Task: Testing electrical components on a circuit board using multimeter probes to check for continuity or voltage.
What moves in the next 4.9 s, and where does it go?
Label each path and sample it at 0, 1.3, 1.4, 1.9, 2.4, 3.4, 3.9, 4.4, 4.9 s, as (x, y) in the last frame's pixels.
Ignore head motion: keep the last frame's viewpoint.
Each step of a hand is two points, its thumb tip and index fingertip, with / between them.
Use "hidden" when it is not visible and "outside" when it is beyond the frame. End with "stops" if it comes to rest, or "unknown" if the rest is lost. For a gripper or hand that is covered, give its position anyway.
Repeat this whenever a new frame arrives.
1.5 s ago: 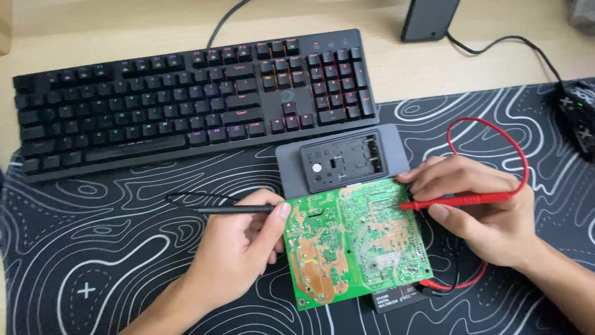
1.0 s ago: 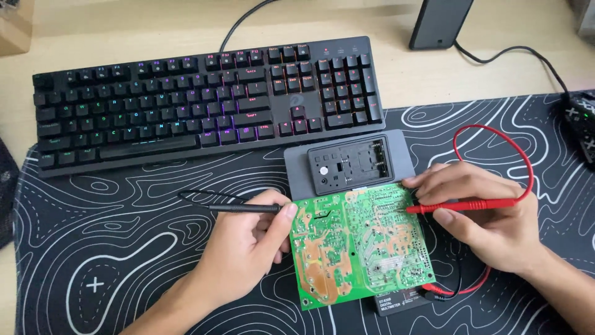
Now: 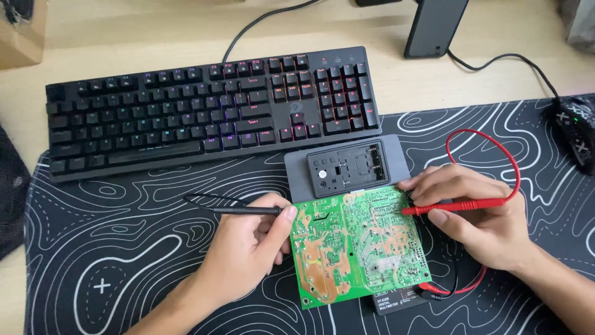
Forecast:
red multimeter probe: (454, 207) (453, 209) (452, 209) (458, 218) (459, 227) (451, 224) (454, 222) (451, 218) (450, 218)
black multimeter probe: (246, 210) (241, 210) (241, 212) (231, 212) stops
right hand: (430, 211)/(416, 206) (429, 213)/(416, 207) (430, 213)/(417, 206) (432, 223)/(420, 216) (432, 232)/(420, 227) (422, 233)/(414, 226) (424, 231)/(416, 228) (423, 228)/(415, 227) (420, 227)/(410, 223)

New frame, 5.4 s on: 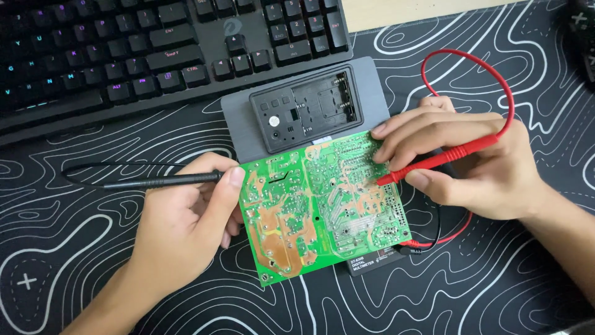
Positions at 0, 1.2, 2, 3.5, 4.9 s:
black multimeter probe: (164, 181) (174, 179) (178, 174) (178, 175) (172, 179)

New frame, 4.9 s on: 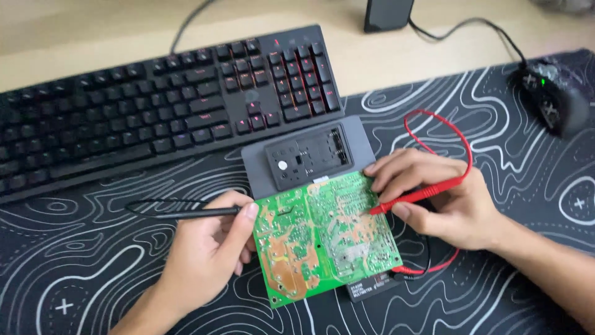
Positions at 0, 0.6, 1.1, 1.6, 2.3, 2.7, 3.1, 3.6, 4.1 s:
red multimeter probe: (416, 195) (421, 193) (426, 190) (425, 191) (424, 195) (428, 198) (429, 198) (426, 193) (424, 190)
right hand: (389, 206)/(382, 205) (396, 203)/(387, 202) (400, 204)/(395, 201) (396, 205)/(393, 204) (394, 209)/(393, 208) (397, 210)/(397, 210) (397, 211)/(396, 211) (395, 207)/(392, 207) (393, 207)/(392, 207)

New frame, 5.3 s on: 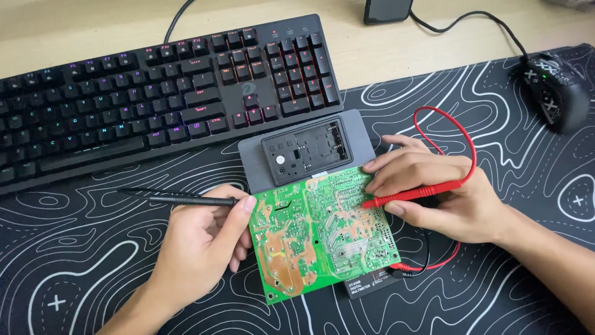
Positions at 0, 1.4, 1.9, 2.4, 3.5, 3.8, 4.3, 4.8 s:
red multimeter probe: (412, 195) (414, 185) (406, 203) (399, 208) (398, 213) (397, 212) (394, 209) (393, 209)
black multimeter probe: (193, 200) (194, 190) (194, 191) (193, 192) (197, 185) (197, 186) (198, 190) (194, 191)
right hand: (387, 210)/(377, 200) (388, 194)/(382, 183) (380, 207)/(378, 198) (378, 216)/(369, 199) (385, 218)/(369, 204) (385, 217)/(368, 203) (381, 215)/(365, 201) (380, 215)/(363, 202)

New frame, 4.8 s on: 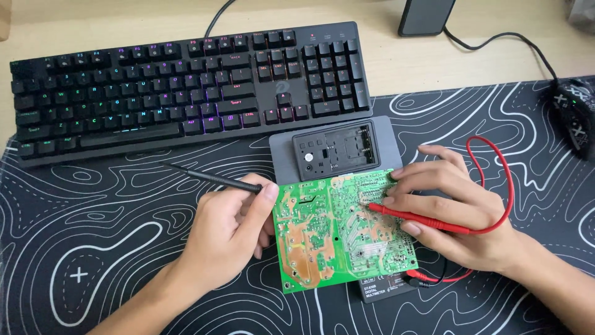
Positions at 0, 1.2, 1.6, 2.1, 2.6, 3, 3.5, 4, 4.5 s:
red multimeter probe: (418, 219) (420, 215) (423, 216) (422, 217) (423, 219) (430, 210) (437, 208) (425, 213) (431, 212)
right hand: (404, 222)/(388, 209) (406, 223)/(390, 207) (408, 221)/(392, 207) (408, 222)/(390, 207) (409, 223)/(390, 207) (415, 214)/(402, 201) (420, 211)/(406, 198) (408, 215)/(393, 203) (414, 214)/(403, 204)

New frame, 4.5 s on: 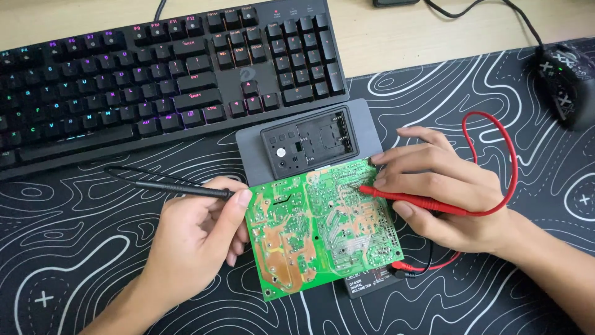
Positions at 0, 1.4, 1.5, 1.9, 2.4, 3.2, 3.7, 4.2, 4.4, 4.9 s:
red multimeter probe: (413, 201) (424, 198) (421, 197) (401, 196) (405, 195) (410, 192) (415, 192) (425, 189) stops
right hand: (395, 204)/(383, 194) (408, 199)/(396, 193) (403, 200)/(394, 189) (385, 201)/(372, 185) (389, 199)/(375, 186) (393, 197)/(381, 182) (398, 194)/(392, 187) (407, 190)/(394, 184) (405, 191)/(394, 185) (404, 194)/(390, 185)

